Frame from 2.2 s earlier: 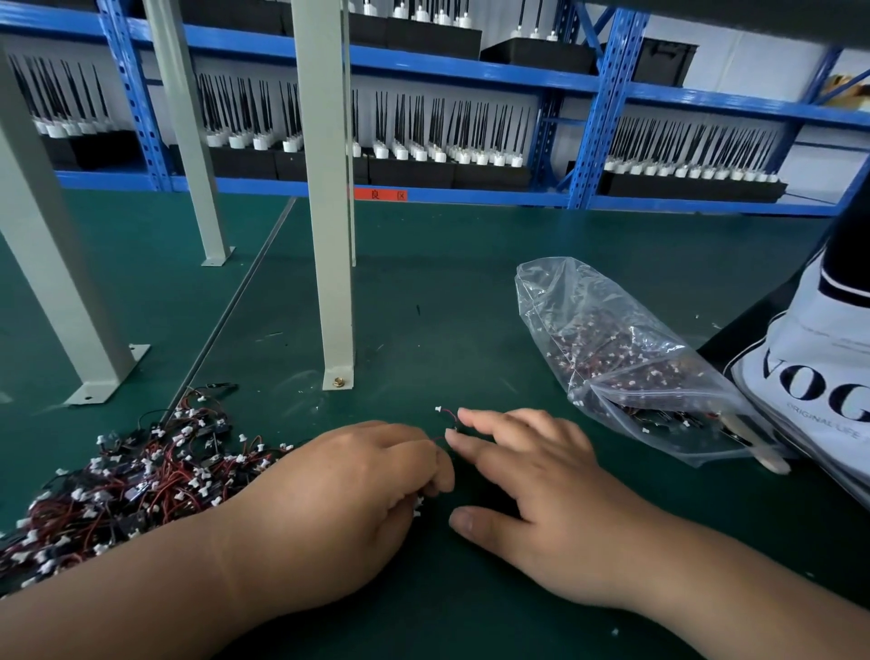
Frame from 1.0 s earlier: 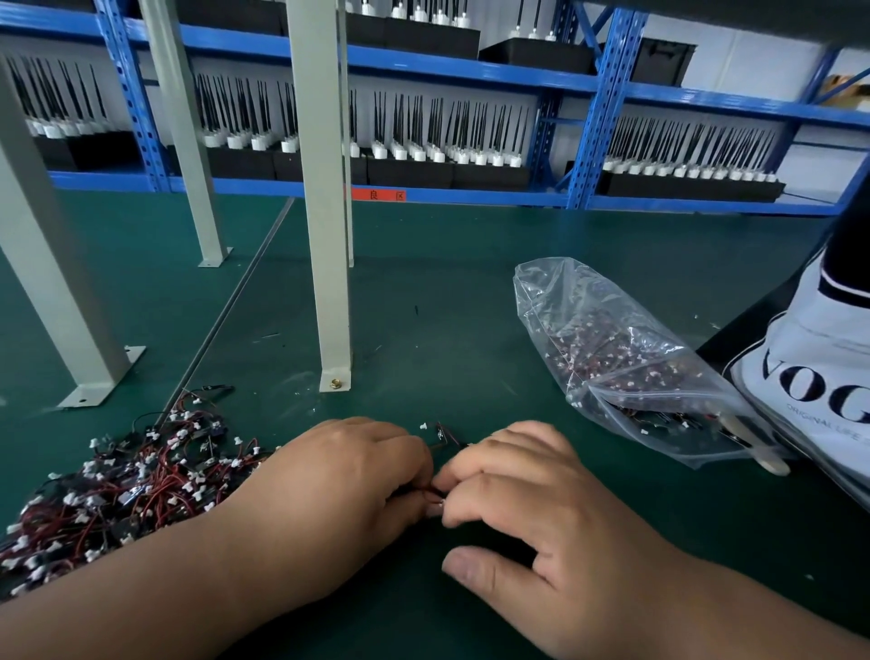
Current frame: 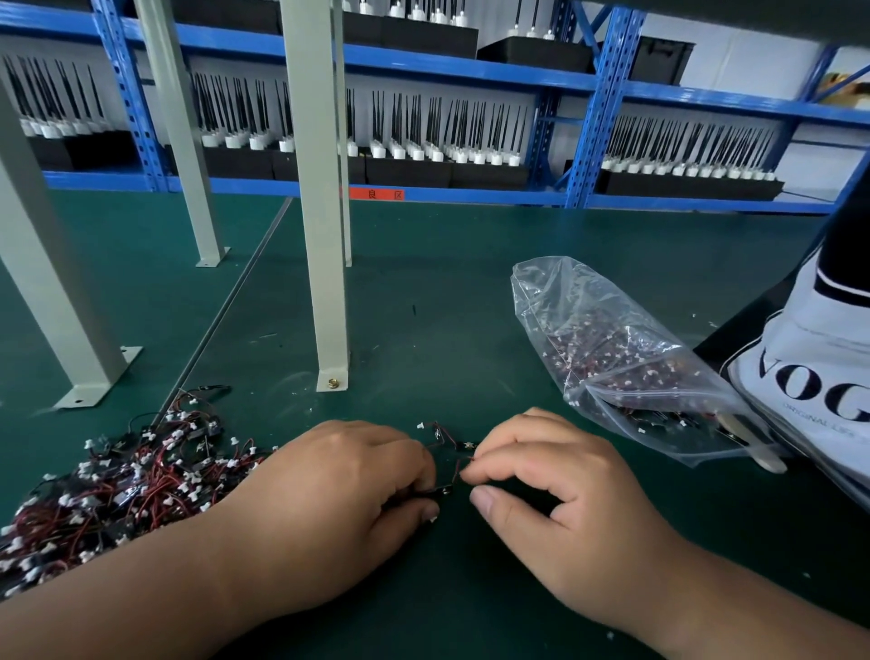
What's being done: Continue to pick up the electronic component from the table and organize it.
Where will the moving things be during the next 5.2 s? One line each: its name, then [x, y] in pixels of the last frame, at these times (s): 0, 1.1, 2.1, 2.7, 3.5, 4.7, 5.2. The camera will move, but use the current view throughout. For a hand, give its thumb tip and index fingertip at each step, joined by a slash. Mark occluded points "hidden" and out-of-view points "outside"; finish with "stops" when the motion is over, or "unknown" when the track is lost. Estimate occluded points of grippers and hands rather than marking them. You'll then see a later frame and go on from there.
small black wired component: [450, 480] [496, 411] [498, 440] [498, 440] [498, 440] hidden hidden
small black wired component: hidden hidden hidden [436, 481] [510, 406] hidden [498, 433]
left hand: [436, 510]/[419, 501] [439, 516]/[417, 518] [429, 478]/[417, 474] [410, 474]/[416, 478] [409, 544]/[393, 517] [423, 475]/[421, 465] [439, 506]/[438, 458]
right hand: [474, 486]/[464, 484] [505, 446]/[493, 422] [501, 462]/[483, 429] [456, 558]/[425, 508] [502, 449]/[499, 429] [464, 534]/[433, 490] [469, 522]/[451, 504]

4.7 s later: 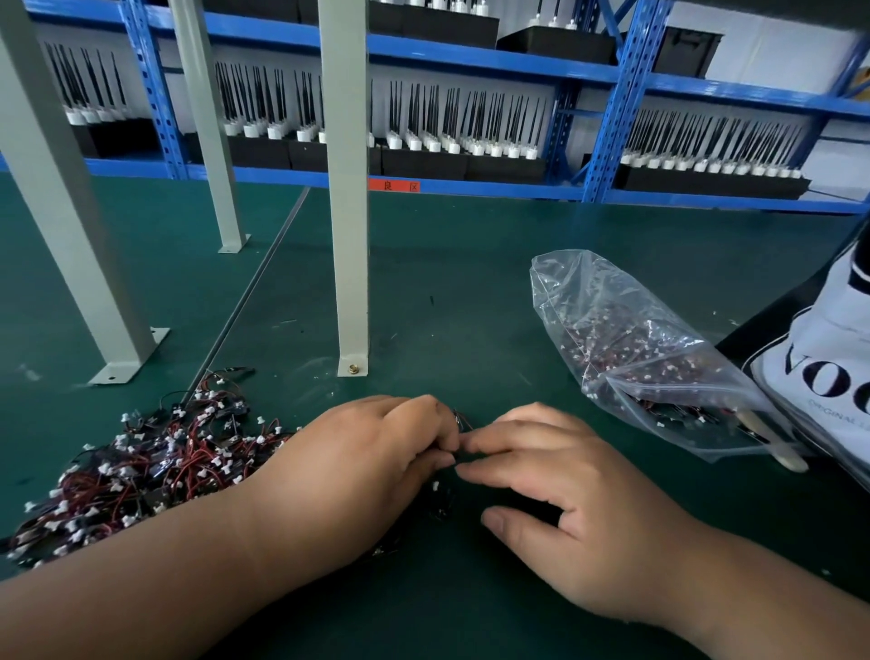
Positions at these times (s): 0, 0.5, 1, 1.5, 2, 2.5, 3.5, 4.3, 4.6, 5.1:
small black wired component: [455, 455] [464, 467] [512, 409] [480, 434] stops
left hand: [444, 458]/[443, 448] [461, 488]/[461, 441] [441, 499]/[455, 462] [452, 487]/[452, 487] [454, 485]/[452, 470] [440, 470]/[453, 463] [439, 488]/[407, 482] [431, 482]/[419, 464] [435, 472]/[406, 460] [433, 457]/[378, 460]
right hand: [484, 516]/[454, 473] [489, 505]/[472, 487] [534, 436]/[522, 439] [521, 444]/[501, 404] [481, 543]/[462, 503] [480, 518]/[487, 526] [500, 468]/[518, 469] [475, 535]/[455, 505] [487, 503]/[486, 499] [502, 485]/[497, 477]

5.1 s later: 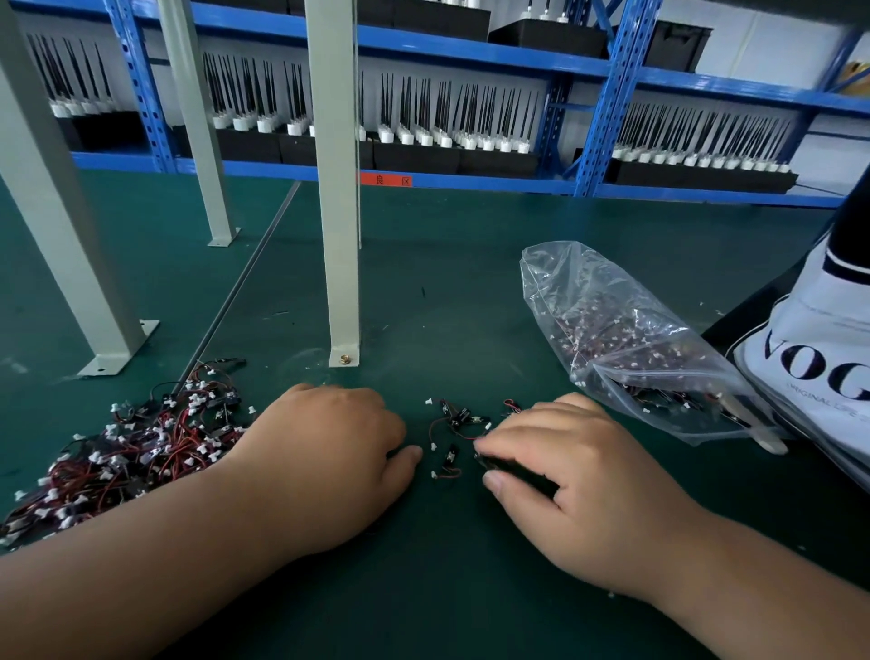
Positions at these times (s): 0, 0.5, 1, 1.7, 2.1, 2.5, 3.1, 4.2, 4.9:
small black wired component: hidden hidden hidden hidden hidden hidden hidden [453, 527] [532, 538]
small black wired component: hidden hidden hidden hidden hidden hidden hidden [363, 542] [394, 479]
left hand: [423, 443]/[369, 448] [426, 437]/[359, 447] [433, 412]/[363, 421] [434, 336]/[391, 406] [484, 410]/[434, 445] [483, 422]/[465, 445] [402, 309]/[418, 361] [426, 486]/[407, 476] [424, 513]/[408, 478]
right hand: [490, 470]/[486, 462] [530, 430]/[515, 432] [518, 442]/[506, 449] [502, 461]/[487, 450] [453, 557]/[424, 479] [447, 546]/[397, 471] outside/[315, 556] [491, 545]/[463, 558] [558, 450]/[530, 438]

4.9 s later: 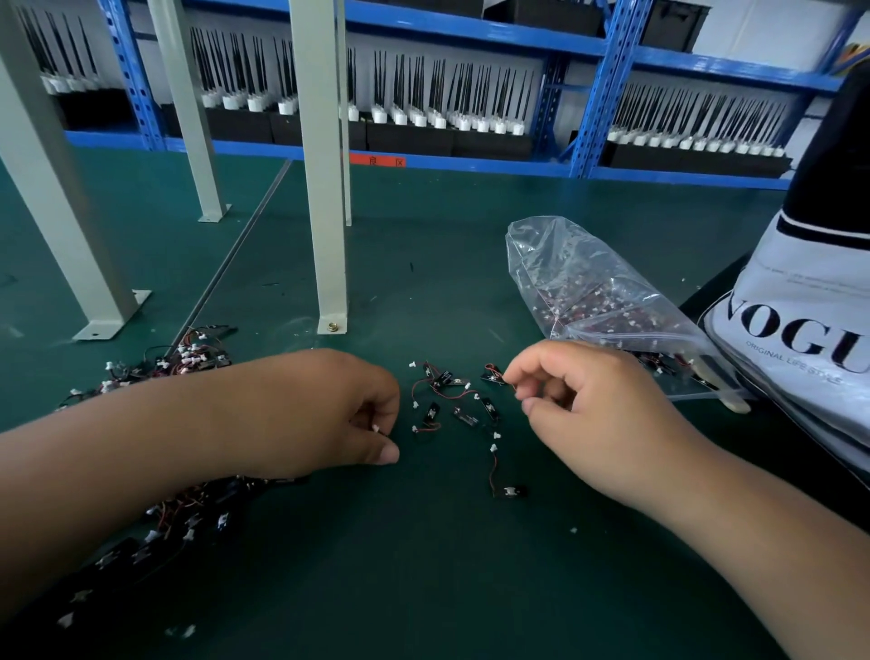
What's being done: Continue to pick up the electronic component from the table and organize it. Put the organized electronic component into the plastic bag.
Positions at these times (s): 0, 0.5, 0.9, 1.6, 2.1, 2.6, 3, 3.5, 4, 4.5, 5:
small black wired component: [506, 483] [501, 468] [528, 485] [513, 405] [505, 408] [505, 408] hidden hidden hidden hidden hidden
small black wired component: [377, 430] [404, 407] [406, 418] [419, 413] [418, 414] [418, 414] [418, 414] hidden hidden hidden hidden
bunch of small wired components: hidden hidden hidden [463, 399] [463, 399] [463, 399] [463, 399] [478, 396] [491, 394] [514, 398] [551, 370]
left hand: [404, 460]/[390, 429] [416, 425]/[408, 410] [405, 408]/[421, 403] [410, 405]/[418, 399] [405, 399]/[395, 370] [398, 403]/[403, 405] [415, 399]/[388, 376] [358, 386]/[383, 359] [368, 383]/[391, 372] [376, 385]/[393, 371] [380, 388]/[391, 374]
right hand: [532, 406]/[505, 392] [484, 489]/[496, 476] [527, 514]/[534, 488] [531, 401]/[532, 401] [522, 417]/[507, 341] [486, 427]/[497, 330] [441, 460]/[451, 336] [381, 407]/[375, 349] [460, 398]/[476, 396] [490, 389]/[538, 415] [659, 365]/[670, 390]

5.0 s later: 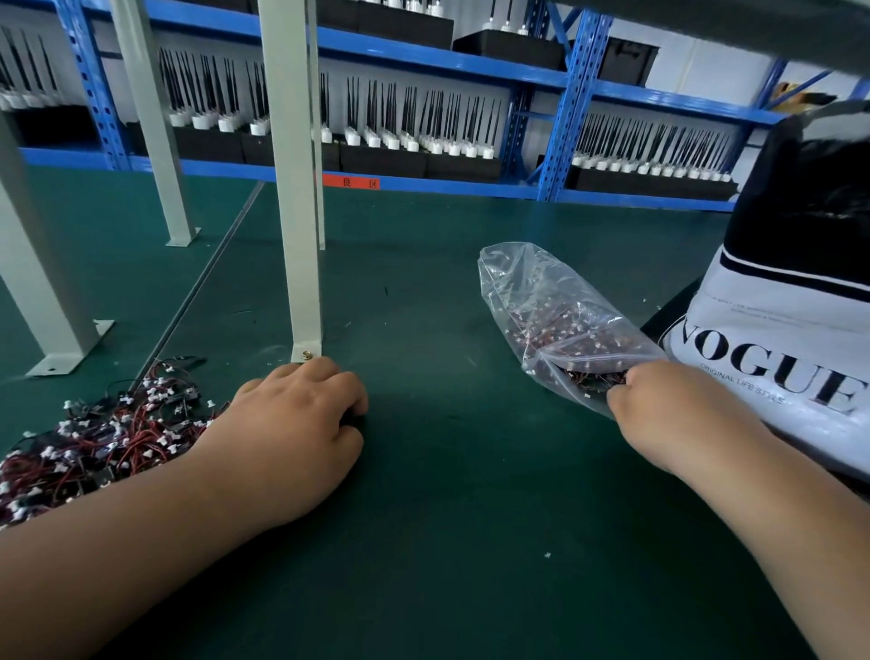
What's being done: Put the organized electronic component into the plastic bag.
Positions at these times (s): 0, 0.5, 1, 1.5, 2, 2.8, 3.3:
clear plastic bag of components: [571, 327] [557, 325] stops
bunch of small wired components: [523, 395] [550, 372] [563, 382] hidden hidden hidden hidden
right hand: [623, 387]/[634, 410] [541, 373]/[574, 393] [515, 391]/[534, 378] [521, 384]/[572, 410] [527, 368]/[572, 403] [522, 388]/[533, 333] [510, 412]/[551, 431]

